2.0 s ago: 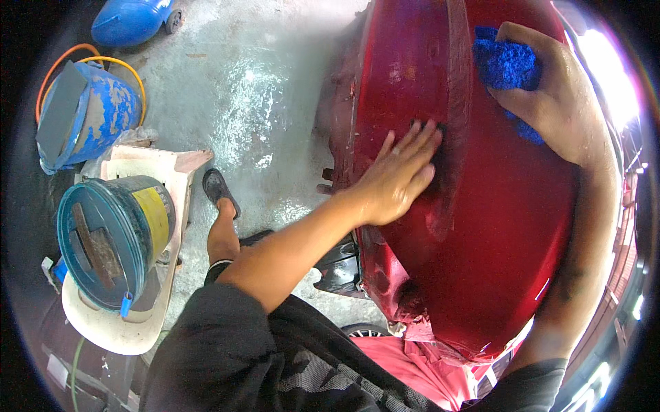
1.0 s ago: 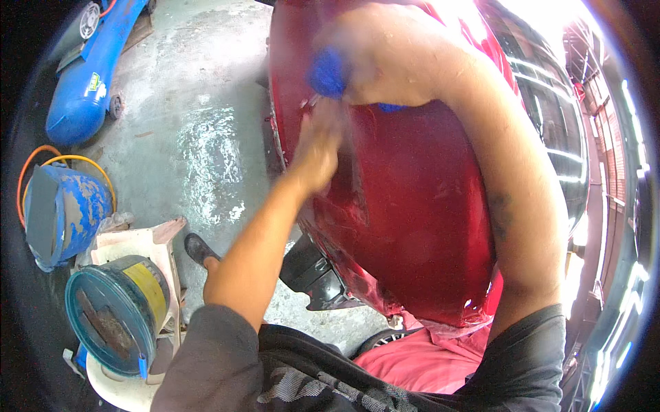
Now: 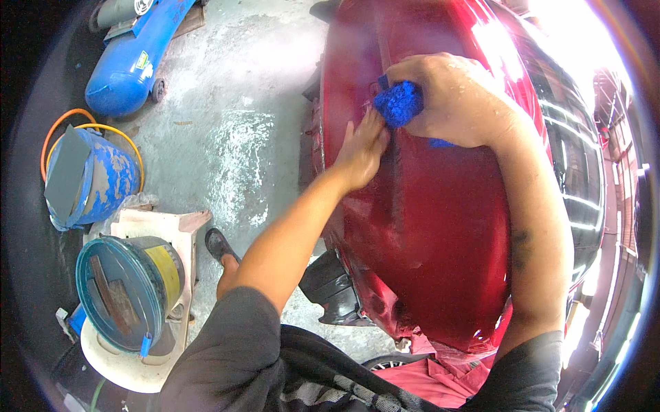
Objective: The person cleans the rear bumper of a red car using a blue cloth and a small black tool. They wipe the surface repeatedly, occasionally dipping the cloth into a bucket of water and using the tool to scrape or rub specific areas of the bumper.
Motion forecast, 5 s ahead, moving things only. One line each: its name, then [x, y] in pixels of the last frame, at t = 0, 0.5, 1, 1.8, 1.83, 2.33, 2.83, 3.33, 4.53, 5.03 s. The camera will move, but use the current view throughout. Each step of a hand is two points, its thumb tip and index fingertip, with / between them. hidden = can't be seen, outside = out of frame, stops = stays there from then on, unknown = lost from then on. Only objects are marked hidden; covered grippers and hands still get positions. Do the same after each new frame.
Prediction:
blue cloth: [398, 103] [417, 102] [423, 109] [459, 175] [460, 174] [455, 168] stops
small black sanding block: hidden [393, 148] [388, 125] [389, 226] [389, 227] [390, 217] [394, 219] [367, 210] hidden [382, 212]
left hand: [389, 151]/[387, 122] [390, 159]/[388, 131] [394, 140]/[385, 114] [392, 240]/[395, 208] [391, 241]/[394, 209] [389, 232]/[393, 208] [385, 226]/[389, 216] [363, 217]/[367, 205] [383, 222]/[375, 203] [391, 235]/[386, 201]
right hand: [421, 125]/[405, 86] [424, 116]/[410, 79] [441, 137]/[424, 112] [453, 184]/[461, 166] [453, 184]/[461, 164] [446, 177]/[455, 151] [443, 180]/[454, 151] [440, 176]/[453, 146] [432, 184]/[451, 151] [433, 187]/[453, 152]

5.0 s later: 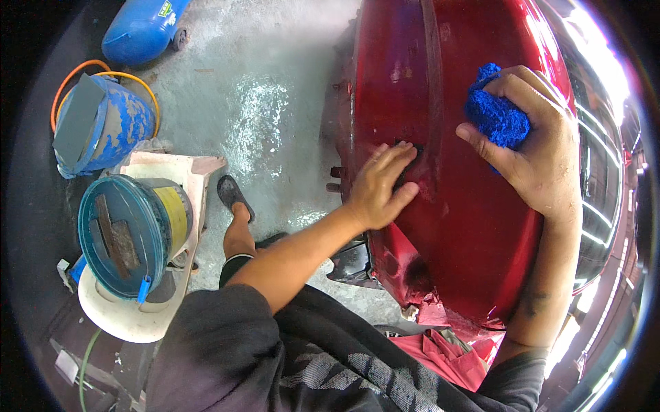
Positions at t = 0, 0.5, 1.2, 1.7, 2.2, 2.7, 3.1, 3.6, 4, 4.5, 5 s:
blue cloth: [497, 112] [488, 108] [483, 131] [488, 125] [487, 123] [493, 123] [495, 125] [521, 106] [529, 102] [528, 102] [527, 93]
small black sanding block: [406, 161] [371, 156] [418, 166] [411, 177] [411, 165] [403, 170] [410, 165] [412, 161] [423, 130] [405, 130] [383, 151]
left hand: [414, 185]/[411, 151] [395, 172]/[384, 145] [435, 192]/[420, 149] [422, 199]/[417, 155] [415, 190]/[412, 152] [419, 204]/[406, 159] [430, 197]/[414, 147] [440, 186]/[416, 140] [443, 142]/[419, 105] [418, 141]/[409, 107] [400, 168]/[385, 133]
right hand: [473, 131]/[495, 98] [465, 130]/[489, 96] [481, 152]/[486, 116] [478, 142]/[489, 109] [476, 138]/[486, 105] [475, 139]/[488, 105] [477, 145]/[494, 106] [505, 108]/[517, 77] [508, 95]/[524, 73] [500, 96]/[523, 80] [495, 89]/[516, 65]

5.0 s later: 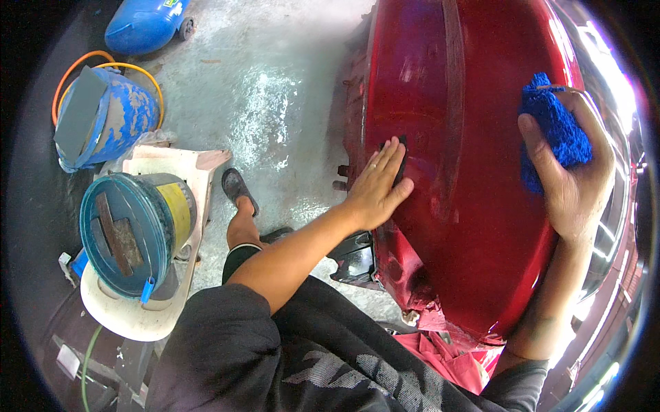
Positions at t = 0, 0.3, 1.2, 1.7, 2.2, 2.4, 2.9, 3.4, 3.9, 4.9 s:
blue cloth: [555, 129] [549, 129] [556, 133] [545, 141] [553, 125] [551, 38] [521, 28] [520, 9] [521, 9] outside
small black sanding block: [397, 161] [421, 198] [398, 197] [385, 135] [382, 134] [386, 76] [385, 107] [382, 116] [384, 126] [402, 57]
left hand: [414, 180]/[400, 141] [440, 227]/[423, 173] [404, 195]/[376, 170] [389, 147]/[377, 112] [397, 147]/[381, 116] [401, 81]/[382, 60] [403, 118]/[385, 84] [401, 126]/[386, 90] [403, 131]/[387, 93] [418, 68]/[397, 43]
right hand: [524, 120]/[547, 96] [525, 120]/[540, 91] [522, 124]/[547, 93] [521, 145]/[541, 118] [546, 134]/[556, 96] [552, 55]/[527, 7] [510, 31]/[510, 11] [515, 19]/outside [512, 20]/outside [500, 8]/outside

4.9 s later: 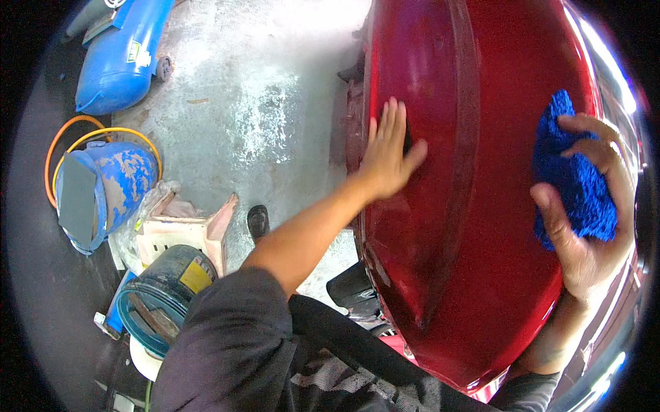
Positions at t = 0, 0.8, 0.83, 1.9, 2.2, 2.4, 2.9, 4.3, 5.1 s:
blue cloth: [573, 177] [600, 171] [593, 162] [593, 164] [591, 167] [585, 158] [592, 166] [571, 145] [567, 158]
small black sanding block: [403, 136] [433, 85] [422, 76] [444, 116] [446, 137] [439, 69] [438, 140] [403, 245] [416, 187]
left hand: [421, 153]/[397, 113] [445, 105]/[420, 62] [444, 83]/[417, 47] [465, 126]/[446, 86] [463, 149]/[449, 104] [464, 85]/[443, 56] [448, 149]/[430, 105] [420, 277]/[406, 224] [431, 216]/[419, 164]
right hand: [539, 188]/[574, 158] [583, 156]/[594, 136] [581, 155]/[593, 135] [590, 148]/[597, 120] [587, 152]/[592, 122] [584, 154]/[587, 124] [573, 151]/[585, 128] [546, 144]/[560, 143] [545, 137]/[559, 117]

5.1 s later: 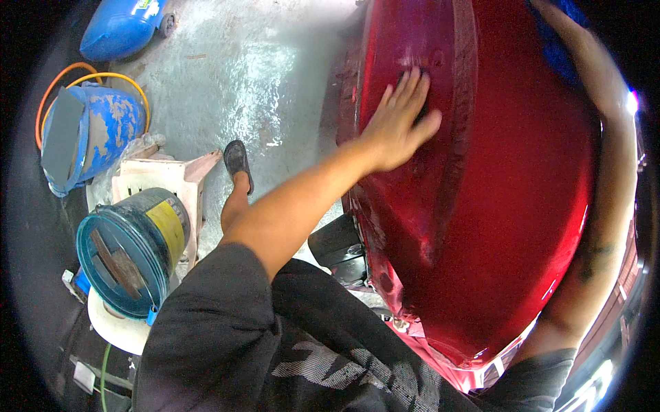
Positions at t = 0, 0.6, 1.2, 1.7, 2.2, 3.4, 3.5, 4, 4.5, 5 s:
blue cloth: [559, 36] [563, 30] [561, 22] [566, 27] [561, 40] [561, 68] [548, 51] [571, 72] [560, 28] [550, 20]
small black sanding block: [419, 97] [430, 159] [433, 111] [387, 162] [375, 178] [390, 198] [367, 172] [390, 183] [375, 143] [386, 54]
left hand: [436, 125]/[420, 79] [454, 195]/[441, 132] [462, 156]/[439, 104] [403, 202]/[395, 150] [387, 203]/[376, 164] [413, 202]/[386, 167] [399, 184]/[366, 160] [397, 194]/[375, 162] [391, 166]/[379, 122] [400, 69]/[387, 41]
right hand: [532, 9]/[543, 9] [536, 13]/[544, 7] [534, 7]/outside [544, 12]/outside [538, 24]/[541, 6] [547, 39]/[551, 18] [538, 28]/[540, 8] [548, 37]/[547, 18] [537, 17]/outside [552, 46]/[551, 14]

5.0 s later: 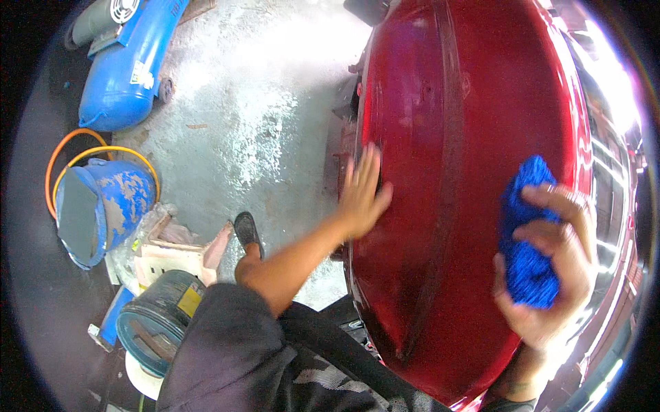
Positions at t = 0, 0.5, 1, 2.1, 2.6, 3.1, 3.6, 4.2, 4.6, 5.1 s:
blue cloth: [529, 235] [534, 242] [543, 229] [601, 75] [594, 66] [550, 4] [554, 9] hidden hidden outside
small black sanding block: [373, 171] [370, 92] [372, 65] [373, 71] [374, 84] [398, 79] [409, 61] [407, 21] [412, 18] [429, 53]
left hand: [386, 188]/[374, 153] [398, 115]/[379, 88] [391, 74]/[368, 58] [388, 83]/[367, 61] [397, 96]/[379, 68] [421, 101]/[400, 65] [433, 80]/[413, 47] [433, 36]/[414, 18] [436, 28]/[419, 18] [454, 76]/[434, 46]
right hand: [514, 267]/[531, 240] [502, 273]/[532, 251] [519, 259]/[560, 223] unknown

